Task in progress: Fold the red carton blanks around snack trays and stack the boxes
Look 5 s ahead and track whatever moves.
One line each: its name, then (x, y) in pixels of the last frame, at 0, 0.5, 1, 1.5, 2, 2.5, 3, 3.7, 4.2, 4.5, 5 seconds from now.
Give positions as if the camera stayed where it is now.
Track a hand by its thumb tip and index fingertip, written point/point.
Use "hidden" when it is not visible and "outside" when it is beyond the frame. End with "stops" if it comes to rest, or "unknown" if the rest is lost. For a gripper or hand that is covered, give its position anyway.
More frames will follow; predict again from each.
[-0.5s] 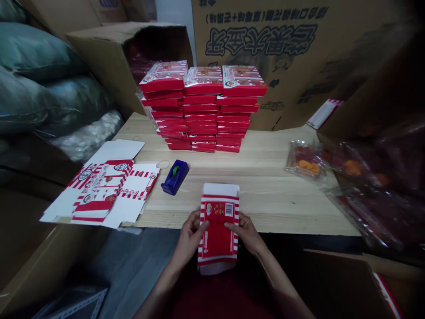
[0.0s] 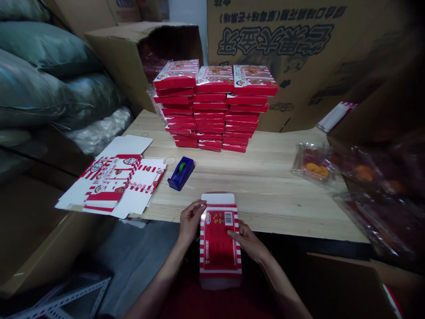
red and white striped carton: (220, 239) (221, 241) (223, 243) (222, 244) (223, 247) (223, 241) (223, 239) (217, 237) stops
left hand: (206, 207)/(206, 203) (206, 207)/(209, 210) (211, 203)/(207, 194) (214, 206)/(217, 201) (214, 211)/(219, 205) (214, 203)/(217, 195) (213, 227)/(216, 206) (205, 209)/(204, 200) (208, 206)/(208, 210) (207, 200)/(205, 197) (211, 201)/(215, 196)
right hand: (227, 231)/(221, 224) (236, 212)/(233, 210) (239, 204)/(240, 198) (237, 208)/(235, 200) (237, 214)/(234, 205) (236, 205)/(232, 197) unknown

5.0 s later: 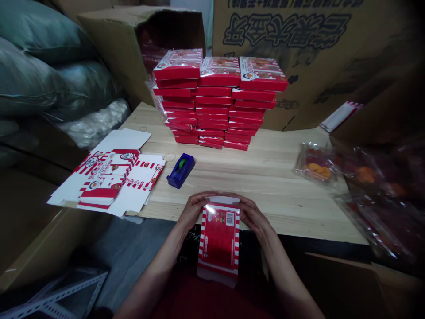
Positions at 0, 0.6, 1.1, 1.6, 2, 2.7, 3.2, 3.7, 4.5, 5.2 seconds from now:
red and white striped carton: (219, 237) (220, 244) (220, 244) (222, 242) (221, 245) (223, 252) (227, 243) (230, 242) (228, 197) (233, 195)
left hand: (212, 201)/(216, 195) (212, 207)/(219, 204) (216, 211)/(220, 207) (218, 203)/(222, 206) (218, 209)/(223, 211) (213, 226)/(222, 219) (187, 185)/(182, 175) (178, 173)/(176, 176) (186, 187)/(189, 183) (225, 194)/(214, 176)
right hand: (234, 204)/(229, 196) (238, 211)/(234, 207) (232, 215)/(227, 209) (232, 208)/(227, 207) (231, 212)/(227, 211) (235, 226)/(229, 220) (238, 217)/(233, 211) (246, 218)/(241, 210) (244, 199)/(238, 189) (245, 205)/(242, 192)

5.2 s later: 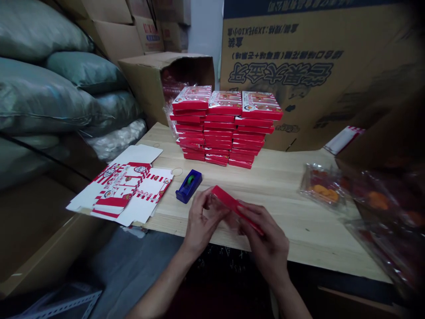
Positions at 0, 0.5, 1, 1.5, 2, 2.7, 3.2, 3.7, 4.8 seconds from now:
red and white striped carton: (234, 210) (225, 233) (218, 218) (221, 216) (218, 216) (215, 217) (222, 217) (226, 219) (219, 215)
clear wrapped snack tray: (322, 185) (322, 185) (327, 183) (304, 180) (281, 203) (143, 223) (155, 243) (171, 235) (197, 199)
left hand: (226, 208)/(217, 191) (225, 206)/(228, 202) (219, 198)/(220, 191) (221, 203)/(224, 197) (234, 206)/(217, 180) (138, 228)/(136, 221) (152, 246)/(152, 243) (167, 232)/(167, 229) (193, 206)/(201, 193)
right hand: (244, 220)/(240, 207) (249, 206)/(244, 206) (306, 189)/(312, 184) (300, 196)/(296, 194) (331, 200)/(323, 205) (218, 246)/(202, 208) (217, 238)/(202, 203) (218, 241)/(204, 203) (209, 227)/(226, 192)

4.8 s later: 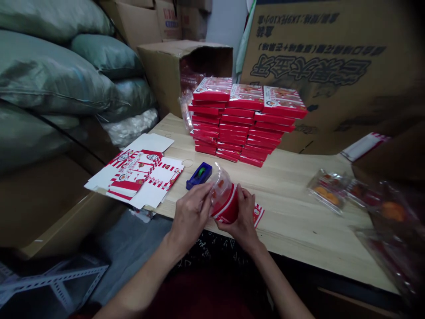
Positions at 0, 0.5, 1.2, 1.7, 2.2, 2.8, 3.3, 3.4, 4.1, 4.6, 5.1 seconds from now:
red and white striped carton: (232, 206) (243, 199) (246, 207) (245, 204) (245, 208) (230, 260) (231, 261) (231, 260) (233, 258) (231, 259) (231, 261)
clear wrapped snack tray: (219, 186) (249, 189) (246, 207) (245, 206) (245, 204) hidden hidden hidden hidden hidden hidden
left hand: (210, 194)/(218, 182) (240, 212)/(257, 199) (237, 202)/(241, 196) (226, 197)/(236, 190) (225, 195)/(230, 197) (223, 228)/(225, 220) (225, 226)/(230, 223) (223, 225)/(228, 222) (230, 226)/(235, 230) (231, 223)/(236, 225) (230, 226)/(232, 230)
right hand: (219, 217)/(240, 185) (228, 209)/(268, 187) (268, 207)/(261, 207) (261, 205)/(260, 207) (279, 204)/(259, 198) (246, 233)/(247, 228) (250, 231)/(247, 227) (252, 232)/(244, 229) (247, 232)/(242, 232) (243, 227)/(236, 223) (242, 229)/(235, 225)

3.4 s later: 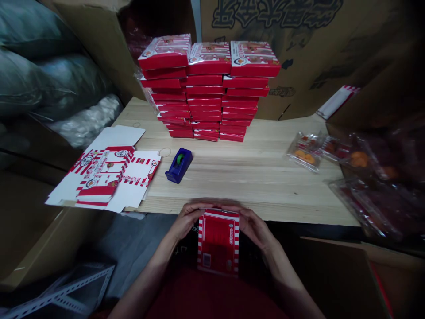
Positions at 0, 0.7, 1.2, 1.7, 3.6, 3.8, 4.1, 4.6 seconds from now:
red and white striped carton: (218, 242) (219, 241) (219, 241) (218, 243) (222, 189) (221, 189) stops
left hand: (208, 211)/(212, 206) (213, 211)/(219, 213) (215, 207)/(220, 207) (214, 210)/(217, 213) (169, 170)/(172, 174) (169, 178)/(170, 182) (169, 180)/(172, 182) (215, 182)/(195, 164)
right hand: (236, 211)/(228, 209) (230, 212)/(226, 214) (227, 209)/(221, 206) (226, 210)/(219, 208) (231, 185)/(226, 175) (231, 186)/(224, 177) (229, 190)/(221, 183) (226, 196)/(218, 186)

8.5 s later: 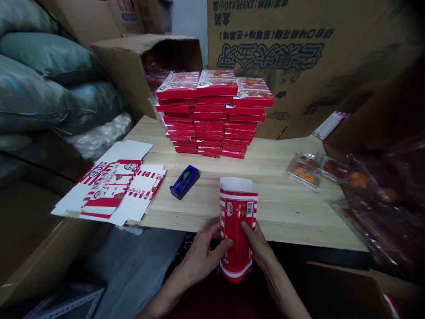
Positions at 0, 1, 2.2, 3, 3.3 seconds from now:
red and white striped carton: (237, 229) (216, 248) (221, 251) (222, 260) (224, 259)
left hand: (231, 240)/(236, 226) (202, 211)/(198, 200) (208, 215)/(207, 218) (211, 214)/(216, 208) (214, 214)/(220, 207)
right hand: (239, 219)/(234, 215) (235, 235)/(226, 224) (236, 214)/(239, 218) (236, 215)/(234, 213) (230, 212)/(226, 207)

